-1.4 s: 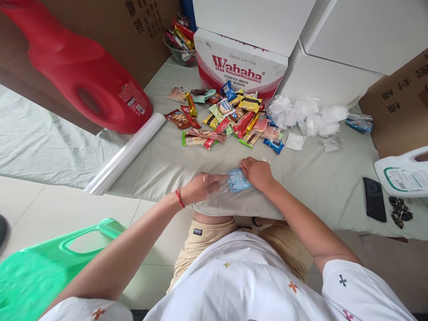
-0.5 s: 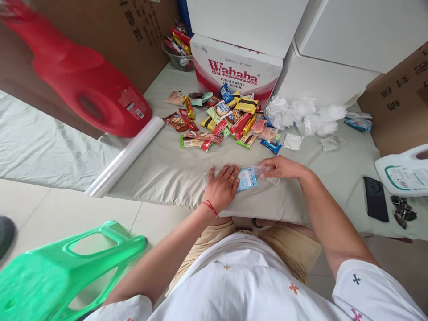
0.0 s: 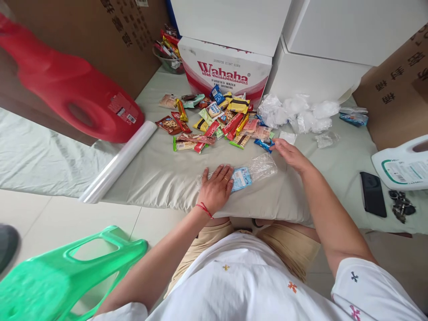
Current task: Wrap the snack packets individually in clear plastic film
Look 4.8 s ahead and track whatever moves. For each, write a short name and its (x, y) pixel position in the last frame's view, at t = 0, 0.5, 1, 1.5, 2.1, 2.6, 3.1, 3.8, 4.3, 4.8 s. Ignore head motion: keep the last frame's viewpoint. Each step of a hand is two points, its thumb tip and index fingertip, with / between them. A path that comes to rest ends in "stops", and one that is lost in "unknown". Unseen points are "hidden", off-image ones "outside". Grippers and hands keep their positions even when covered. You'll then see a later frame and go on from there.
light blue snack packet in clear film: (241, 178) (242, 178) (240, 179) (236, 175) (232, 181) (234, 180) (239, 178) (236, 178) (242, 167) (247, 172)
left hand: (232, 181)/(235, 168) (232, 181)/(236, 168) (233, 183)/(240, 171) (228, 184)/(233, 180) (212, 191)/(209, 193) (228, 173)/(226, 174) (237, 181)/(233, 159) (222, 177)/(239, 172) (239, 169)/(241, 165) (241, 173)/(240, 177)
right hand: (272, 145)/(269, 145) (258, 156)/(265, 161) (256, 164)/(262, 167) (230, 182)/(225, 173) (227, 190)/(219, 179) (231, 193)/(224, 186) (246, 188)/(236, 178) (250, 190)/(236, 180) (248, 172)/(244, 170) (248, 178)/(249, 182)

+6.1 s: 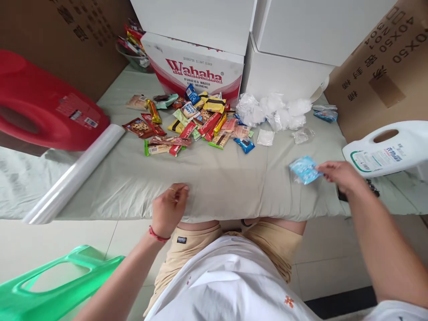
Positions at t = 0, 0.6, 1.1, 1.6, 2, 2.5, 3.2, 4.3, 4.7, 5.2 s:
light blue snack packet in clear film: (304, 169) (331, 110) stops
clear plastic film sheet: hidden hidden (254, 114) (252, 160) (274, 166) (290, 175) (255, 192) (239, 194) (236, 196) (237, 201)
small folded piece of clear film: hidden hidden (246, 120) (240, 170) (230, 179) (251, 107) (246, 105) stops
left hand: (187, 189)/(188, 189) (175, 189)/(177, 186) (175, 189)/(177, 186) (204, 181)/(202, 178) (234, 177)/(228, 173) (271, 115)/(261, 115) (242, 193)/(240, 197) (246, 199)/(244, 203) (238, 198)/(234, 201) (237, 202)/(235, 204)
right hand: (315, 165)/(319, 169) (283, 119)/(283, 115) (262, 117)/(267, 118) (259, 164)/(264, 167) (283, 175)/(288, 179) (296, 184)/(300, 187) (269, 195)/(261, 194) (263, 191)/(259, 187) (252, 195)/(252, 199) (241, 203)/(242, 206)

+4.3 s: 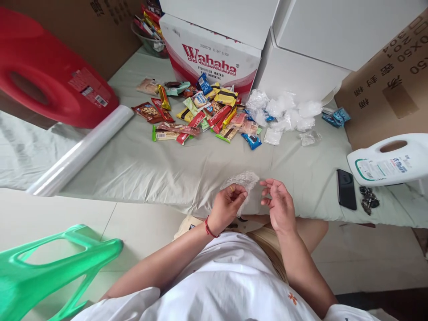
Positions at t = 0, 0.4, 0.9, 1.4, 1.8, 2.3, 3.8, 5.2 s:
clear plastic film sheet: (243, 187) (241, 189) (241, 194) (245, 196) (249, 201) (258, 198) (251, 177) (233, 205)
left hand: (250, 193)/(247, 197) (243, 191)/(238, 193) (243, 194)/(239, 197) (239, 191)/(240, 197) (242, 192)/(240, 198) (233, 181)/(235, 184) (216, 182)/(223, 179) (229, 179)/(231, 189)
right hand: (268, 187)/(264, 183) (257, 190)/(256, 194) (245, 196)/(245, 200) (254, 198)/(251, 202) (254, 195)/(252, 198) (265, 191)/(261, 191) (282, 193)/(281, 197) (241, 185)/(238, 183)

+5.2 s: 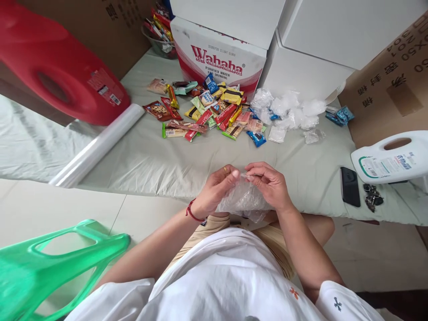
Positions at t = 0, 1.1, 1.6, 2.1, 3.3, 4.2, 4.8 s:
clear plastic film sheet: (242, 196) (238, 196) (238, 197) (233, 159) (237, 179) (241, 176) (237, 179)
left hand: (239, 171)/(239, 182) (234, 172)/(229, 186) (242, 165)/(236, 177) (189, 152)/(190, 161) (230, 169)/(227, 170) (227, 170)/(230, 165) (220, 164)/(219, 150)
right hand: (249, 178)/(246, 177) (249, 173)/(253, 180) (246, 172)/(249, 178) (281, 170)/(282, 176) (248, 170)/(245, 173) (261, 170)/(262, 177) (260, 157)/(263, 154)

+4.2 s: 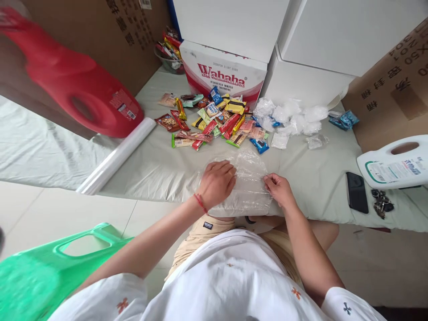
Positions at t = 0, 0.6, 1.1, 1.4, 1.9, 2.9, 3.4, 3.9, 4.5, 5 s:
clear plastic film sheet: (245, 183) (240, 185) (234, 184) stops
pale green snack packet: (204, 115) (204, 115) (204, 115) (204, 115) hidden (201, 122) (231, 174) (234, 172) (230, 165) (227, 169)
long red snack packet: (204, 135) (204, 135) (204, 135) (204, 135) (204, 135) (200, 129) (234, 178) (235, 179) (232, 177) (226, 175)
reddish-brown snack packet: (193, 136) (193, 136) (193, 136) (193, 136) (193, 136) (219, 166) (232, 181) (232, 177) (226, 168) (226, 171)
blue and white snack packet: (212, 111) (212, 111) (212, 111) (210, 110) (211, 102) (210, 112) stops
left hand: (230, 177)/(234, 172) (224, 171)/(223, 158) (212, 168)/(215, 157) (212, 168)/(215, 157) (212, 168)/(214, 157) (214, 169)/(214, 156) (210, 167)/(214, 155) stops
right hand: (264, 177)/(265, 183) (263, 163)/(266, 160) (252, 125)/(249, 127) (210, 102)/(214, 102) (210, 108)/(213, 109) (211, 129)/(211, 123) (237, 180)/(239, 175) (244, 176)/(241, 171) (233, 169)/(235, 166) (232, 179)/(229, 166)

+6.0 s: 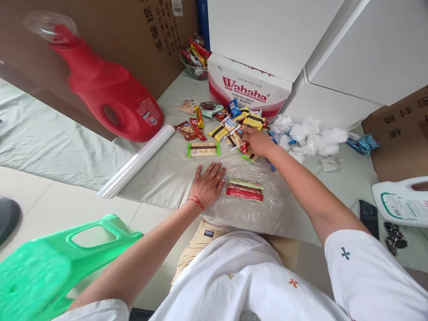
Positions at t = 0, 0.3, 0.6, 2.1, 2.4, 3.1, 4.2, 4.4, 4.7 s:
pale green snack packet: (246, 184) (246, 184) (246, 184) (239, 183) (238, 183) (236, 185) (232, 183) stops
long red snack packet: (244, 194) (244, 194) (244, 194) (244, 194) (243, 194) (239, 194) (233, 192) stops
red snack bar packet: (245, 145) (244, 145) (237, 178) (242, 191) (242, 191) (238, 190) (231, 189) stops
left hand: (224, 180)/(227, 169) (223, 180)/(227, 169) (223, 180)/(227, 170) (226, 203)/(229, 185) (224, 204)/(228, 199) (239, 203)/(237, 191) (227, 191)/(219, 178) (212, 192)/(212, 198) (209, 193)/(212, 192)
right hand: (250, 145)/(242, 141) (246, 141)/(242, 137) (241, 178)/(239, 176) (242, 180)/(242, 180) (243, 182)/(241, 183) (241, 193)/(238, 191) (241, 193)/(236, 193) (241, 195)/(234, 196) (243, 196)/(233, 197)

